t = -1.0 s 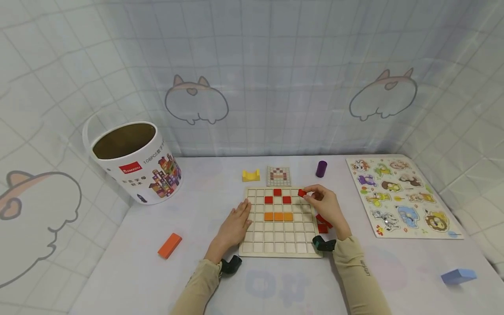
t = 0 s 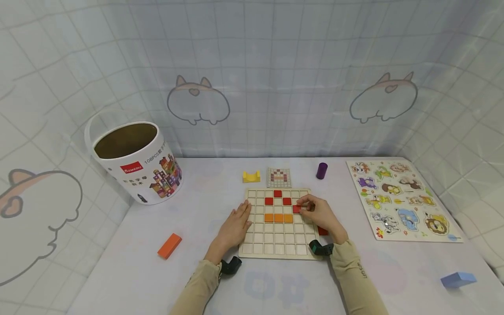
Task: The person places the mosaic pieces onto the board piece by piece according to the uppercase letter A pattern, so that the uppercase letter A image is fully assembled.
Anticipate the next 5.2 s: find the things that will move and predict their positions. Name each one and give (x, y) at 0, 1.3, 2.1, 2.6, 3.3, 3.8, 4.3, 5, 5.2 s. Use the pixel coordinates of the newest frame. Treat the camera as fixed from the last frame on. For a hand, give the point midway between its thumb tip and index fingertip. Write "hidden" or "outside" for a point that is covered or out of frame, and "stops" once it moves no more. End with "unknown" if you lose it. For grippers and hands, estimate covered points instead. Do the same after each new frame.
red square mosaic tile: hidden (319, 203) (320, 197) (307, 199) (298, 216) stops
right hand: (292, 209) (314, 201) (315, 200) (302, 202) (293, 219) (291, 219) (292, 217) (305, 204) (317, 203)

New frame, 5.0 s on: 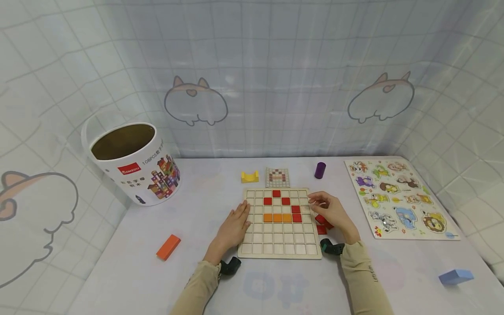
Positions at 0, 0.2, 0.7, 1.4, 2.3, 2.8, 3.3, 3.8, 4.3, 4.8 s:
red square mosaic tile: (327, 210) (327, 210) (327, 210) (324, 209) (304, 216) (301, 225) (303, 233) (303, 232) (298, 230) (297, 229)
right hand: (304, 204) (315, 202) (320, 211) (320, 210) (299, 218) (294, 226) (292, 225) (298, 227) stops

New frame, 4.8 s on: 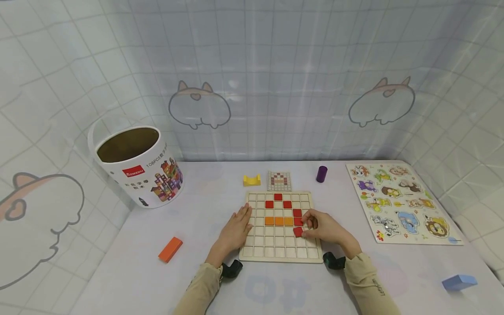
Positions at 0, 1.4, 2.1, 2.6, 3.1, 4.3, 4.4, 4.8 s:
red square mosaic tile: (323, 221) (323, 221) (323, 221) (324, 219) (329, 211) (267, 204) (265, 206) (261, 211)
right hand: (297, 232) (297, 234) (323, 215) (318, 219) (324, 214) (260, 206) (258, 208) (254, 213)

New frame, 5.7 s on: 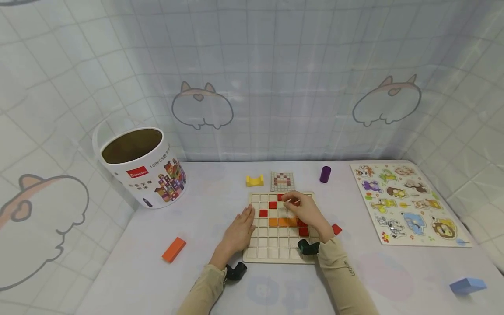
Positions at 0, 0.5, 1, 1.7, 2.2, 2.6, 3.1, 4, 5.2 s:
red square mosaic tile: (336, 228) (336, 228) (336, 228) (334, 227) (331, 218) (330, 210) (311, 198) (273, 208) (265, 220)
right hand: (277, 203) (312, 207) (326, 216) (326, 230) (324, 222) (323, 212) (304, 201) (266, 211) (254, 221)

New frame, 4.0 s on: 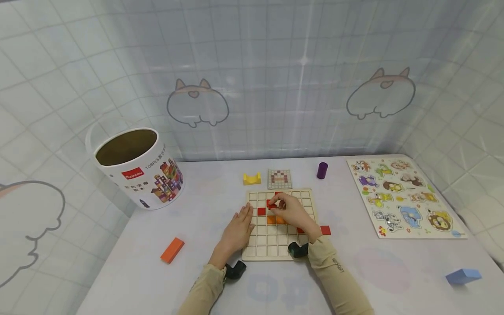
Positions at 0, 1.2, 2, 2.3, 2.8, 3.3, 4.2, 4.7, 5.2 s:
red square mosaic tile: (271, 206) (263, 218) stops
right hand: (264, 209) (252, 219) (251, 220) (251, 219) (270, 202) (304, 198) (320, 220) (320, 232) (321, 228)

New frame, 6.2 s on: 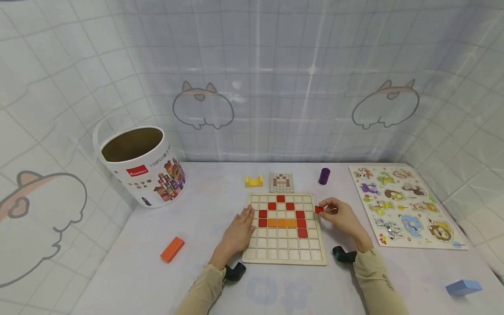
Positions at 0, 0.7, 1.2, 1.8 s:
red square mosaic tile: (319, 209) (292, 200) (273, 208) hidden
right hand: (315, 212) (286, 203) (267, 212) unknown

